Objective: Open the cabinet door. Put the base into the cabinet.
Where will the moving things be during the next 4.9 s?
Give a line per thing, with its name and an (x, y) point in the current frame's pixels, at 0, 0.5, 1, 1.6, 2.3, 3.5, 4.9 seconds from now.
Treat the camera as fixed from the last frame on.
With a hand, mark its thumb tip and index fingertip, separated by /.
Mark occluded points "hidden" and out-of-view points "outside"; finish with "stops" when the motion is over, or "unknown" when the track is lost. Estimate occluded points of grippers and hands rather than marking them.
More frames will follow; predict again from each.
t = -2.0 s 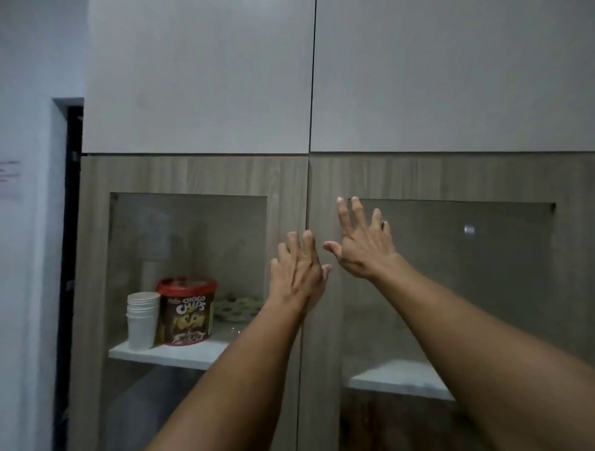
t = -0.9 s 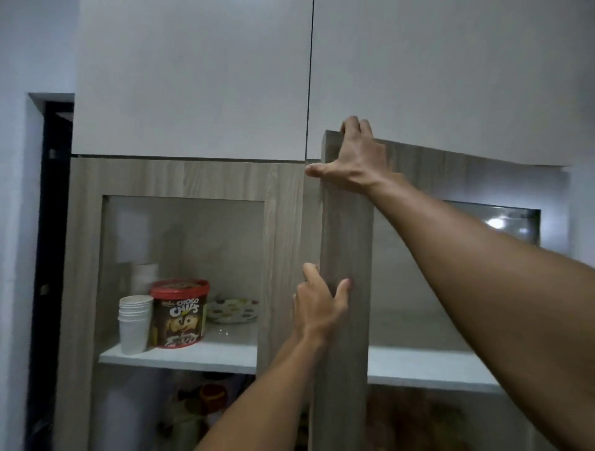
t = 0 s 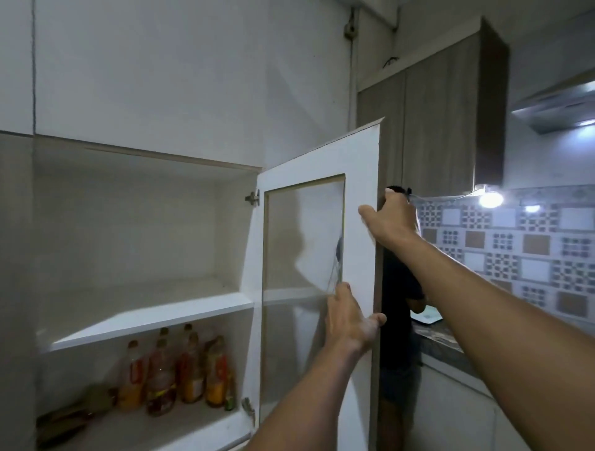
glass-panel cabinet door: (314, 298) (326, 296) (326, 303) (275, 269) stops
round black kettle base: hidden hidden hidden outside outside outside (39, 304)
left hand: (384, 312)/(352, 287) (435, 307)/(403, 277) (379, 305)/(356, 275) (29, 353)/outside outside outside outside
right hand: (362, 207)/(371, 215) (413, 227)/(422, 226) (389, 227)/(390, 213) (65, 317)/(85, 292) outside outside (14, 346)/(38, 292)

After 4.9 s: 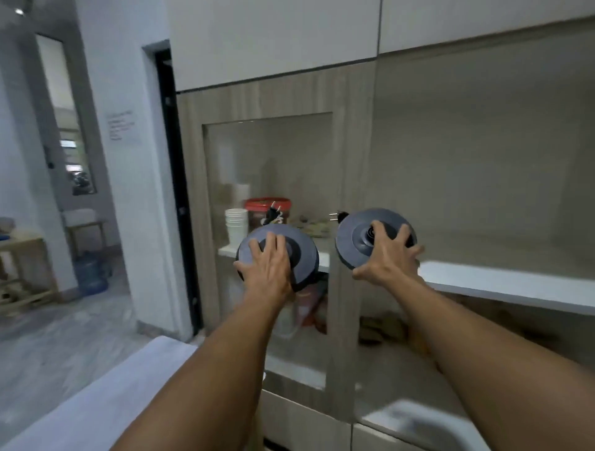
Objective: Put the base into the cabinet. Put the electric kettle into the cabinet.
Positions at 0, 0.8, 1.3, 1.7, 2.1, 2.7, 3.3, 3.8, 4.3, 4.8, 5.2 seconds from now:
round black kettle base: (277, 257) (447, 255) (448, 265) stops
round black kettle base: (375, 240) (541, 260) (528, 268) (529, 267) (539, 274) stops
steel electric kettle: outside outside outside outside outside outside outside outside (403, 317) (472, 206) (460, 214)
steel electric kettle: outside outside outside outside outside outside outside (179, 448) (556, 355) outside (552, 221)
left hand: (288, 289)/(276, 240) (469, 274)/(443, 237) (477, 280)/(439, 247) (479, 282)/(441, 239) (417, 286)/(383, 239) outside outside outside (398, 254)/(386, 274) (480, 174)/(473, 188) (467, 189)/(459, 198)
right hand: (354, 274)/(372, 227) (517, 279)/(539, 248) (506, 282)/(523, 259) (508, 285)/(528, 251) (435, 290)/(451, 249) outside/(149, 420) outside (162, 442)/(173, 437) (579, 305)/(579, 312) outside (562, 194)/(566, 201)

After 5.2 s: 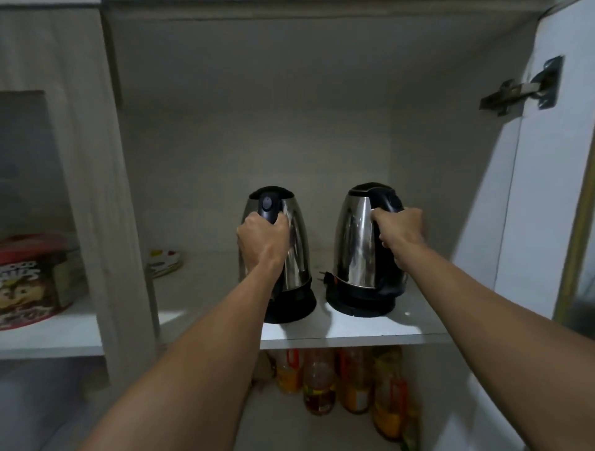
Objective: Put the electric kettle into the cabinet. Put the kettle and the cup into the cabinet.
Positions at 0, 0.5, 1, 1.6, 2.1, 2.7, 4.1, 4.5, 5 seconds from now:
round black kettle base: (286, 310) (286, 310) (292, 313) (300, 297) (305, 271) (303, 266) hidden hidden hidden
round black kettle base: (360, 304) (360, 304) (359, 306) (345, 295) (339, 268) (335, 260) hidden hidden hidden
steel electric kettle: (274, 245) (278, 249) (278, 253) (282, 242) (290, 227) (292, 223) hidden hidden hidden
steel electric kettle: (369, 242) (360, 247) (360, 250) (352, 243) (344, 226) (341, 221) hidden hidden hidden
left hand: (278, 210)/(272, 223) (284, 221)/(276, 230) (282, 243)/(269, 243) (292, 280)/(281, 269) (297, 254)/(285, 250) (299, 257)/(280, 255) unknown
right hand: (372, 212)/(377, 220) (370, 226)/(371, 228) (359, 247)/(365, 251) (343, 277)/(359, 281) (340, 253)/(352, 253) (333, 253)/(359, 250) unknown

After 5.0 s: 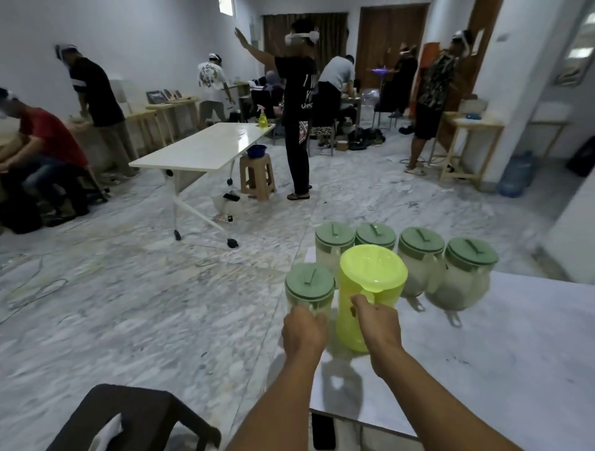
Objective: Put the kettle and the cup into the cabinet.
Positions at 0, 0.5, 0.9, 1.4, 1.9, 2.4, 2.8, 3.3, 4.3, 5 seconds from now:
large lime-yellow pitcher: (369, 296) (530, 298) hidden hidden hidden hidden hidden hidden hidden hidden
clear jug with green lid: (310, 299) (372, 226) hidden hidden hidden hidden hidden hidden hidden hidden
left hand: (319, 312)/(305, 318) (410, 190)/(391, 214) unknown
right hand: (355, 295)/(351, 311) (569, 238)/(545, 263) unknown

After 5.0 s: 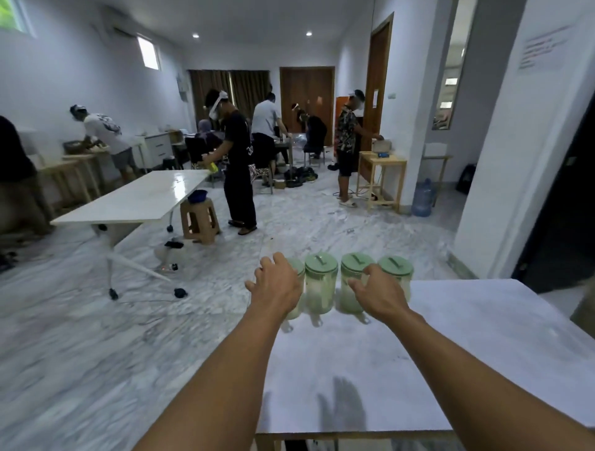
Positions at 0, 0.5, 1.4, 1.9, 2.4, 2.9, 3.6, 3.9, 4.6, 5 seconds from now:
clear jug with green lid: (291, 284) (288, 279) (328, 237) outside hidden hidden outside outside outside outside
clear jug with green lid: (321, 282) (321, 277) (387, 262) outside hidden hidden hidden hidden hidden hidden
left hand: (292, 268)/(279, 261) (309, 281)/(290, 289) (322, 207)/(331, 224) outside unknown
right hand: (351, 277)/(364, 274) (312, 279)/(325, 288) (404, 232)/(385, 249) unknown

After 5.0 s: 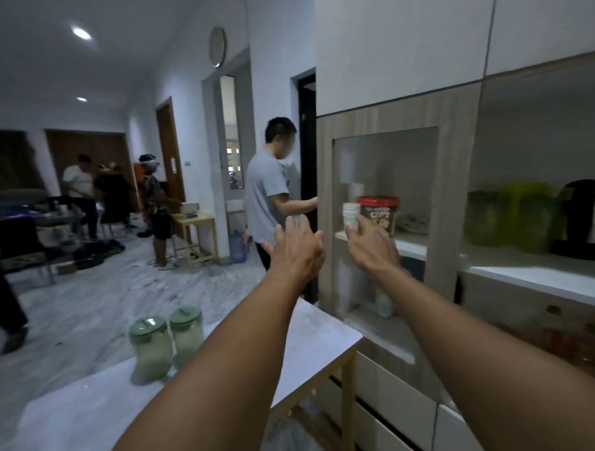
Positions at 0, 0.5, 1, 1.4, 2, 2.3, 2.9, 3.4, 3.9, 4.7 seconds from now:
clear jug with green lid: (152, 347) (152, 347) (152, 347) (148, 340) (170, 271) (244, 240) (504, 224) (588, 225) outside outside
clear jug with green lid: (187, 335) (187, 335) (187, 335) (188, 331) (223, 276) (307, 253) outside outside outside outside
left hand: (319, 229)/(306, 222) (107, 296)/(100, 287) (147, 325)/(145, 337) (157, 331)/(159, 342) (159, 246)/(173, 259) (236, 206)/(257, 227) (505, 186)/(523, 207) outside outside outside
right hand: (349, 222)/(356, 214) (160, 289)/(179, 278) (182, 320)/(199, 315) (181, 334)/(191, 337) (220, 249)/(212, 260) (313, 220)/(298, 235) outside outside outside outside

